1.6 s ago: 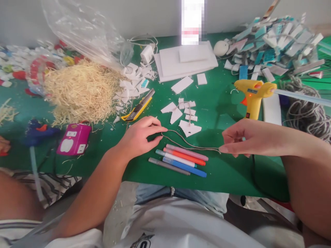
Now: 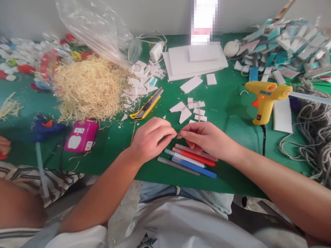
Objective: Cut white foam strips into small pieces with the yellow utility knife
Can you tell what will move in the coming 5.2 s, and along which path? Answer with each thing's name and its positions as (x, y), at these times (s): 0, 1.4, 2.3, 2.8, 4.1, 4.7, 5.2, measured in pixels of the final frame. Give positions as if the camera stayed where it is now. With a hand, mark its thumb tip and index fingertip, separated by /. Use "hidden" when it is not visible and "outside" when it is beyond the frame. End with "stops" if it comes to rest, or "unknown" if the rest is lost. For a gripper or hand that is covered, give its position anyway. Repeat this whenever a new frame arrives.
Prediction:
yellow utility knife: (148, 105) (163, 135) (167, 131) (169, 129) (147, 95) (146, 103) (146, 103)
grey string: (178, 134) (198, 132) (197, 131) (194, 127) (199, 129) (198, 126) (205, 119)
left hand: (173, 133)/(175, 136) (147, 140)/(158, 131) (153, 138)/(161, 129) (166, 135)/(165, 117) (152, 101)/(144, 103) (192, 116)/(193, 118) (147, 108)/(137, 114)
right hand: (178, 134)/(182, 142) (198, 122)/(196, 125) (198, 124)/(193, 128) (195, 125)/(191, 129) (200, 118)/(200, 125) (195, 117)/(196, 125) (213, 100)/(209, 112)

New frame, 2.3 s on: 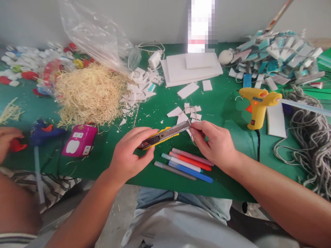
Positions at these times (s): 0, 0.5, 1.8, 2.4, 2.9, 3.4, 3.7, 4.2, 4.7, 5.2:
yellow utility knife: (163, 136) (166, 134) (145, 101) (144, 109) stops
grey string: (192, 136) (190, 133) (193, 134) (193, 132) (199, 125) (205, 132) (193, 124) (172, 113) (157, 138) (186, 127)
short grey string: hidden hidden hidden hidden (165, 131) (139, 133) (137, 128) stops
left hand: (150, 143)/(157, 134) (162, 140)/(162, 122) (150, 107)/(142, 108) (186, 122)/(188, 123) (144, 114)/(134, 120) (121, 114)/(119, 112) (191, 120)/(187, 118) (152, 83)/(158, 95) (180, 115)/(179, 118) (188, 127)/(188, 133)
right hand: (193, 130)/(188, 133) (190, 131)/(186, 134) (195, 124)/(195, 131) (189, 123)/(191, 130) (205, 108)/(203, 118) (215, 125)/(210, 132) (196, 124)/(194, 132) (182, 134)/(181, 137) (189, 133)/(186, 124) (191, 129)/(183, 125)

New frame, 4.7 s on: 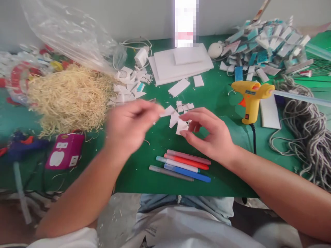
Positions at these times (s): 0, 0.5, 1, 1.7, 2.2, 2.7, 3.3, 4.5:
grey string: (148, 142) (179, 127) (179, 125) (179, 122) (177, 122) (176, 123) (180, 121) (182, 127)
left hand: (171, 115)/(170, 118) (181, 127)/(181, 133) (186, 124)/(181, 129) (180, 122)/(177, 123) (182, 123)/(178, 125) (183, 124)/(179, 127) (179, 123)/(176, 123) (181, 128)/(180, 128)
right hand: (182, 133)/(178, 124) (185, 129)/(175, 126) (190, 123)/(180, 127) (187, 120)/(185, 110) (184, 122)/(175, 124) (187, 124)/(171, 124) (190, 119)/(181, 110) (188, 120)/(177, 115)

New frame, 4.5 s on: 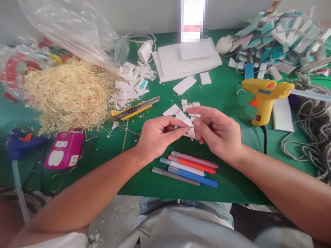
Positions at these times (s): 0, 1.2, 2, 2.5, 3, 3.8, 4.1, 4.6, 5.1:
grey string: (189, 127) (183, 120) (183, 123) (186, 125) (185, 124) (185, 125) (185, 125) (184, 125) (183, 127)
white foam piece with a hole: (189, 131) (189, 131) (191, 130) (191, 118) (188, 120) (188, 121) (190, 125) (190, 128) (190, 124)
left hand: (188, 129)/(186, 129) (181, 122)/(179, 123) (181, 124)/(179, 126) (182, 126)/(182, 128) (183, 125)/(182, 127) (183, 124)/(183, 127) (185, 125)/(184, 129) (187, 127)/(186, 127) (186, 129)/(190, 119)
right hand: (196, 121)/(185, 114) (188, 131)/(184, 120) (193, 131)/(180, 125) (200, 121)/(187, 116) (198, 123)/(186, 119) (197, 126)/(186, 121) (198, 125)/(185, 121) (198, 124)/(184, 121) (199, 126)/(182, 116)

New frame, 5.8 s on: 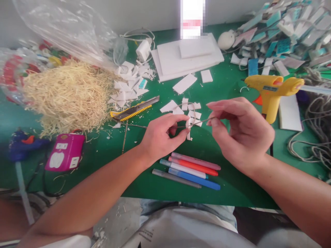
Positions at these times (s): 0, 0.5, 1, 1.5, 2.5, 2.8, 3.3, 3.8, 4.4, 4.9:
grey string: (197, 123) (193, 126) (175, 135) (183, 133) (189, 125) (187, 121) (190, 125) (191, 130) (190, 136) (190, 130)
white foam piece with a hole: (189, 127) (185, 125) (187, 120) (186, 122) (185, 123) (184, 123) (187, 120) (189, 120) (189, 119) (187, 119)
left hand: (185, 129)/(189, 122) (182, 119)/(185, 114) (169, 133)/(184, 129) (188, 132)/(182, 129) (178, 126)/(183, 124) (178, 124)/(181, 126) (179, 130)/(184, 133) (187, 137)/(186, 135) (191, 137)/(189, 137) (185, 132)/(187, 134)
right hand: (214, 121)/(208, 113) (205, 128)/(192, 131) (203, 131)/(190, 134) (200, 133)/(188, 135) (202, 124)/(188, 120) (201, 127)/(187, 120) (201, 126)/(191, 126) (202, 128)/(195, 132) (199, 133)/(192, 139) (199, 131)/(190, 129)

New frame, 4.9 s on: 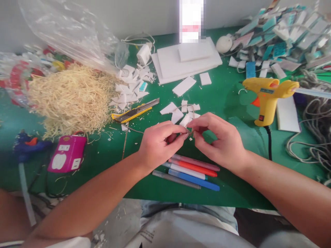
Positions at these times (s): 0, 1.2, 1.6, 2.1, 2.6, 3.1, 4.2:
white foam piece with a hole: (186, 121) (186, 121) (184, 122) (184, 122) (184, 122) (187, 121) (182, 129)
left hand: (184, 133)/(186, 136) (182, 134)/(187, 136) (181, 130)/(184, 133) (182, 131)/(186, 136) (183, 133)/(186, 139) (182, 129)/(182, 149) (177, 132)/(173, 137)
right hand: (198, 132)/(188, 131) (192, 132)/(185, 132) (192, 132)/(188, 133) (190, 135)/(190, 137) (188, 136)/(186, 134) (195, 134)/(189, 139) (204, 138)/(205, 144)

